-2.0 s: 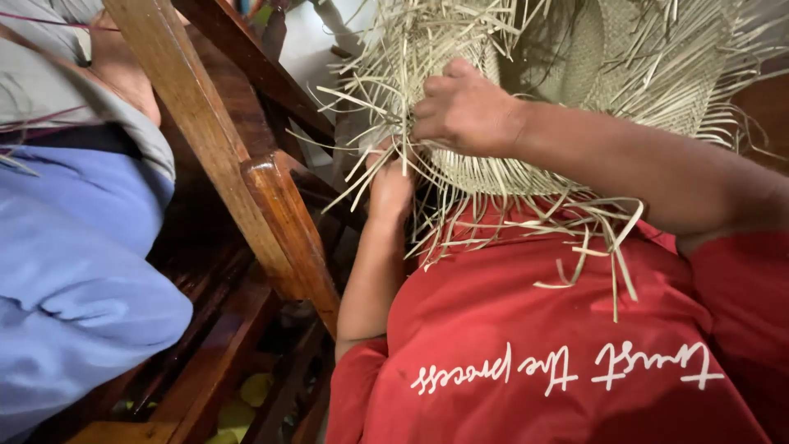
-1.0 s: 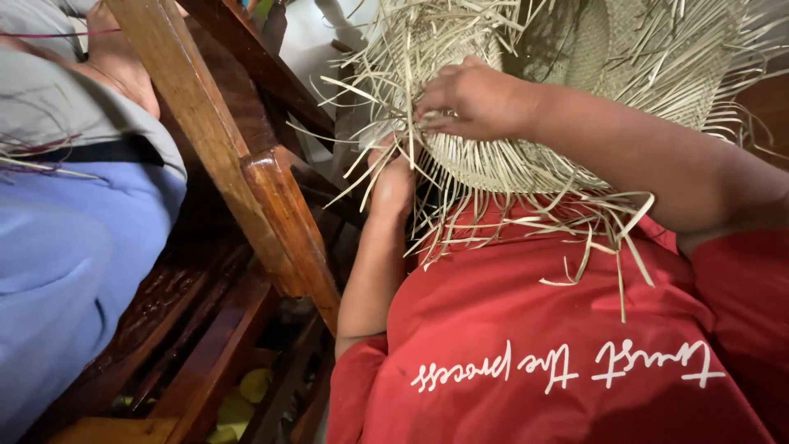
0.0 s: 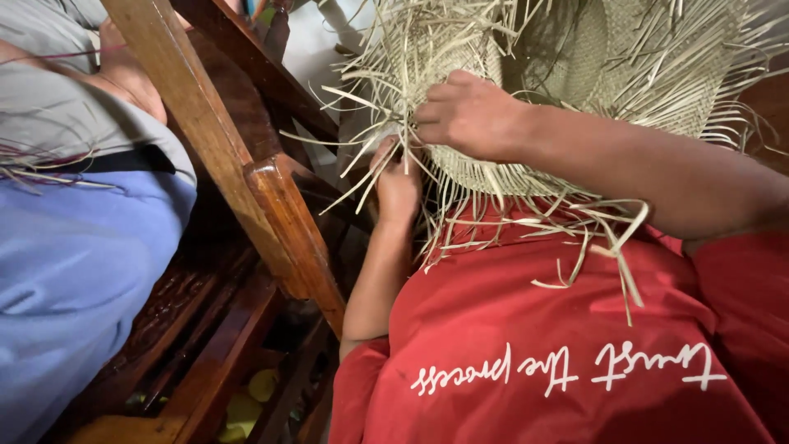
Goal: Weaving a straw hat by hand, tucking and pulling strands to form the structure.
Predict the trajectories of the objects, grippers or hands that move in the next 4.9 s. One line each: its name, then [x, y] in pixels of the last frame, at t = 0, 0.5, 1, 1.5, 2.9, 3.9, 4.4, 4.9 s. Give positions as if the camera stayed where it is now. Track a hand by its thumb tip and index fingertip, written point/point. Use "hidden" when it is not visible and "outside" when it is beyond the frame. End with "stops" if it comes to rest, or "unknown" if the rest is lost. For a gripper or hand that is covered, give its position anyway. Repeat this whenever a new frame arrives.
left hand: [415, 145]/[415, 140] [416, 147]/[411, 134] [417, 143]/[419, 135] [416, 142]/[424, 141] [417, 136]/[419, 131] [426, 141]/[426, 135] [430, 149]/[427, 145] [429, 157]/[423, 153]
right hand: [444, 144]/[427, 140] [425, 130]/[426, 129] [424, 129]/[439, 133] [428, 149]/[436, 144] [418, 125]/[429, 127] [438, 132]/[423, 134] [432, 136]/[426, 132] [440, 176]/[436, 171]

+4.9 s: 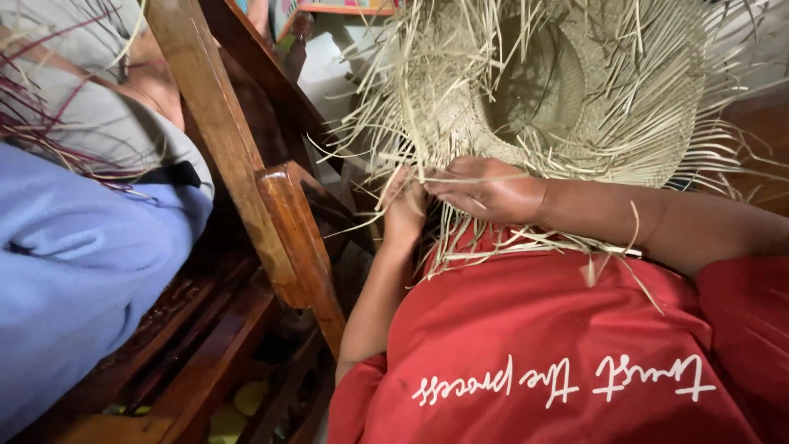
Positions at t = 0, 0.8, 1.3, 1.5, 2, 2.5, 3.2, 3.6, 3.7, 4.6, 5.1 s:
left hand: [429, 179]/[423, 174] [411, 171]/[417, 158] [409, 169]/[418, 172] [410, 166]/[415, 174] [414, 175]/[413, 176] [413, 168]/[411, 158] [410, 171]/[409, 164] [422, 170]/[419, 166] [422, 169]/[422, 165] [431, 170]/[422, 159] [416, 163]/[426, 160]
right hand: [439, 194]/[435, 190] [477, 146]/[463, 148] [433, 177]/[441, 170] [436, 174]/[442, 168] [466, 76]/[473, 73] [425, 157]/[435, 160] [433, 165]/[444, 165] [410, 162]/[419, 161] [414, 165]/[428, 165] [421, 155]/[428, 155] [431, 161]/[447, 162]

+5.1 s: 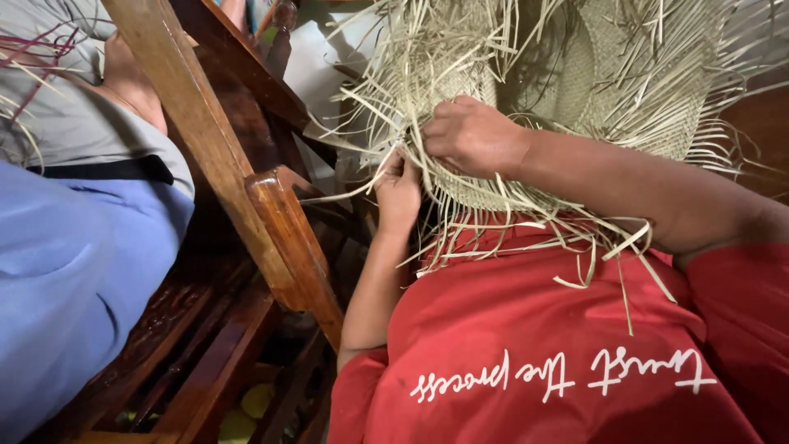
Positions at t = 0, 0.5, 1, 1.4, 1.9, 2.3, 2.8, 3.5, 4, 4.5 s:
right hand: [426, 152]/[442, 153] [399, 137]/[386, 136] [425, 145]/[427, 145] [418, 132]/[419, 143] [452, 155]/[446, 157] [437, 145]/[422, 142] [430, 147]/[429, 138] [426, 194]/[419, 194] [431, 162]/[439, 157] [431, 154]/[441, 149]

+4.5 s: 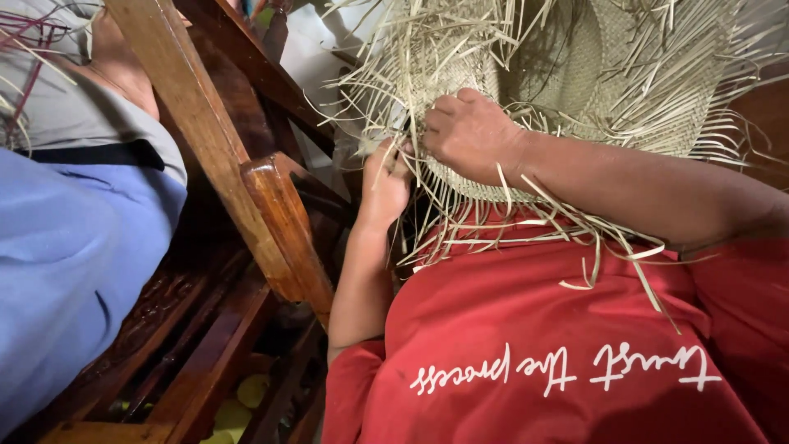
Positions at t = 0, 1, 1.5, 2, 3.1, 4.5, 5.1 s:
large unfinished straw hat: [545, 72] [548, 76] [545, 74] [544, 75] [563, 45] [548, 49] [548, 43]
left hand: [405, 147]/[413, 151] [408, 148]/[415, 150] [413, 150]/[416, 140] [405, 151]/[405, 141] [405, 144]/[411, 137] [435, 147]/[433, 140] [427, 137]/[428, 138]
right hand: [433, 147]/[443, 142] [430, 156]/[436, 143] [440, 122]/[446, 133] [450, 138]/[425, 135] [423, 142]/[428, 140] [477, 141]/[461, 128] [509, 123]/[514, 110]

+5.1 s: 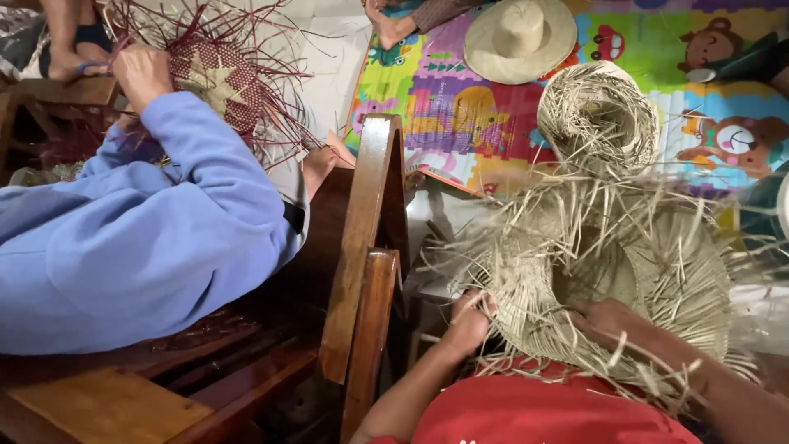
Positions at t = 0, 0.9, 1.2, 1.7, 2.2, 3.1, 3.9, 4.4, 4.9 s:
large unfinished straw hat: [599, 274] [606, 280] [606, 277] [607, 278] [615, 277] [609, 295] [619, 295] [607, 296] [610, 293]
left hand: [492, 300]/[492, 301] [503, 305]/[502, 298] [498, 299]/[495, 292] [507, 311]/[500, 297] [492, 305]/[503, 292] [481, 286]/[487, 290] [492, 320]/[493, 300] [482, 304]/[489, 300] [491, 312]/[492, 305]
right hand: [558, 317]/[562, 312] [508, 303]/[501, 289] [506, 298]/[498, 290] [506, 299]/[495, 293] [508, 295]/[505, 296] [493, 304]/[482, 288] [554, 282]/[585, 242] [502, 302]/[500, 297] [514, 316]/[502, 300]

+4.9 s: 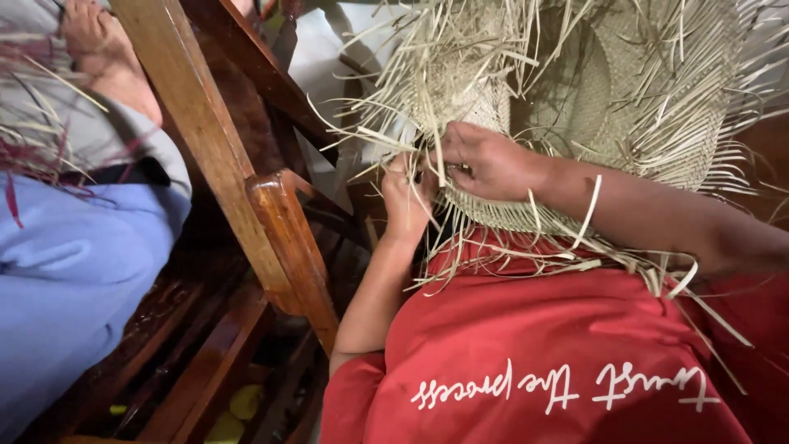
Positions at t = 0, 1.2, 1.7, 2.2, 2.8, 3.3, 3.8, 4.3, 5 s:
large unfinished straw hat: [565, 99] [559, 108] [557, 110] [562, 117] [558, 113] [556, 119] [566, 117] [558, 118] [555, 110]
left hand: [432, 169]/[431, 162] [437, 172]/[416, 157] [427, 164]/[422, 167] [419, 168]/[416, 177] [422, 169]/[426, 172] [420, 166]/[424, 168] [422, 171]/[422, 174] [405, 173]/[409, 168] [427, 187]/[426, 189]
right hand: [455, 173]/[436, 159] [443, 171]/[431, 162] [442, 177]/[443, 181] [443, 198]/[450, 211] [442, 173]/[456, 175] [450, 168]/[463, 165] [469, 100]/[473, 114] [471, 197]/[461, 140] [509, 167]/[510, 154]

